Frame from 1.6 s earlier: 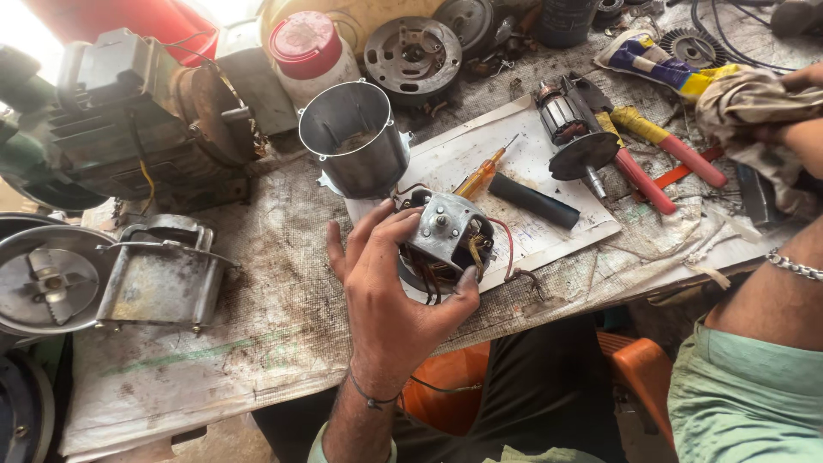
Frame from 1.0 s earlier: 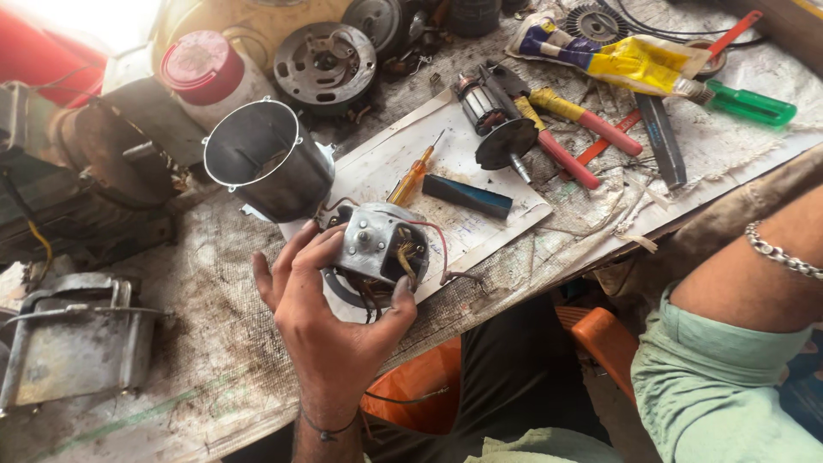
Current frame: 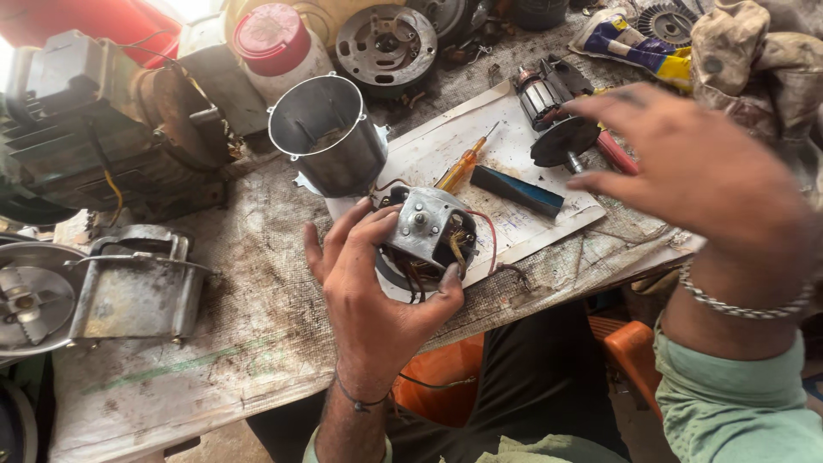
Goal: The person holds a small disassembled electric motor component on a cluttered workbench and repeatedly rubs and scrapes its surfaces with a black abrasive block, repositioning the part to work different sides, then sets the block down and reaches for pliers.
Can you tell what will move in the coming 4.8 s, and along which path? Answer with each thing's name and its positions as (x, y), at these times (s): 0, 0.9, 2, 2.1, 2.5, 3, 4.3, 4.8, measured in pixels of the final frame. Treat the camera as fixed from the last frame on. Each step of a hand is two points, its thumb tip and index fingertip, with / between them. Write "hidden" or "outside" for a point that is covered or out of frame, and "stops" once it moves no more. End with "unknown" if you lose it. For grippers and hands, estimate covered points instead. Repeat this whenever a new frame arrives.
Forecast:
motor armature with black fan: (550, 116) (653, 54) (506, 144) stops
red and yellow pliers: (592, 113) (592, 113) (592, 113) (601, 115) (612, 92) (584, 116) stops
black and blue abrasive block: (517, 192) (517, 192) (517, 192) (517, 192) (517, 192) (517, 192) (520, 206) (640, 178)
folded dark grey sandpaper: (574, 81) (574, 81) (574, 81) (574, 81) (574, 81) (562, 109) (606, 85) (606, 85)
left hand: (451, 273)/(401, 222) (456, 266)/(399, 214) (453, 266)/(400, 214) (452, 270)/(399, 215) (452, 268)/(400, 213) (456, 266)/(402, 213) (466, 263)/(406, 211) (469, 264)/(407, 211)
right hand: (572, 184)/(581, 97) (696, 76)/(689, 52) (605, 124)/(620, 104) (611, 161)/(648, 132) (640, 115)/(634, 93) (591, 132)/(562, 99) (575, 207)/(602, 188) (686, 180)/(699, 170)

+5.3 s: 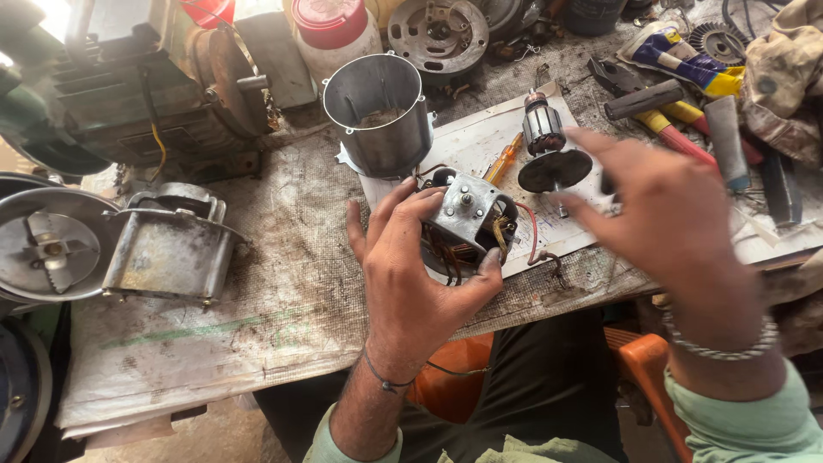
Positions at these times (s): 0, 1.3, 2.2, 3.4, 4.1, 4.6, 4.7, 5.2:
dirty beige rag: (784, 84) (798, 85) outside outside stops
red and yellow pliers: (664, 118) (664, 118) (685, 79) stops
black and blue abrasive block: (727, 141) (727, 141) (718, 98) (657, 134) (668, 109) (686, 85) (686, 84) (672, 125)
folded dark grey sandpaper: (644, 99) (644, 99) (645, 61) (615, 63) (615, 63) hidden hidden hidden
orange-red hacksaw blade: (702, 171) (702, 171) (702, 171) (702, 171) (726, 152) (785, 104) (782, 102) (777, 163)
long dark flat abrasive strip: (779, 186) (779, 186) (779, 186) outside outside stops
left hand: (493, 260)/(441, 199) (478, 263)/(432, 201) (471, 264)/(425, 203) (460, 266)/(419, 203) stops
right hand: (557, 201)/(574, 130) (788, 131)/(809, 115) (731, 140)/(769, 119) (810, 143)/outside (703, 163)/(691, 136) (721, 120)/(734, 107) (726, 122)/(739, 104) (743, 182)/(730, 163)

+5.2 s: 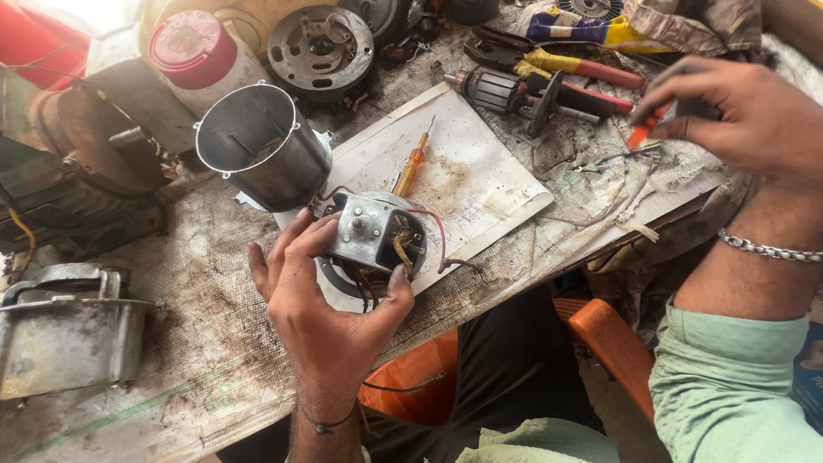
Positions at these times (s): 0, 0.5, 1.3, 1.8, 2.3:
motor armature with black fan: (509, 95) (509, 95) (482, 107) (468, 124) (468, 124)
right hand: (651, 136)/(637, 120) (615, 143)/(617, 113) (487, 152)/(514, 162) (512, 180)/(501, 164) (616, 120)/(625, 98)

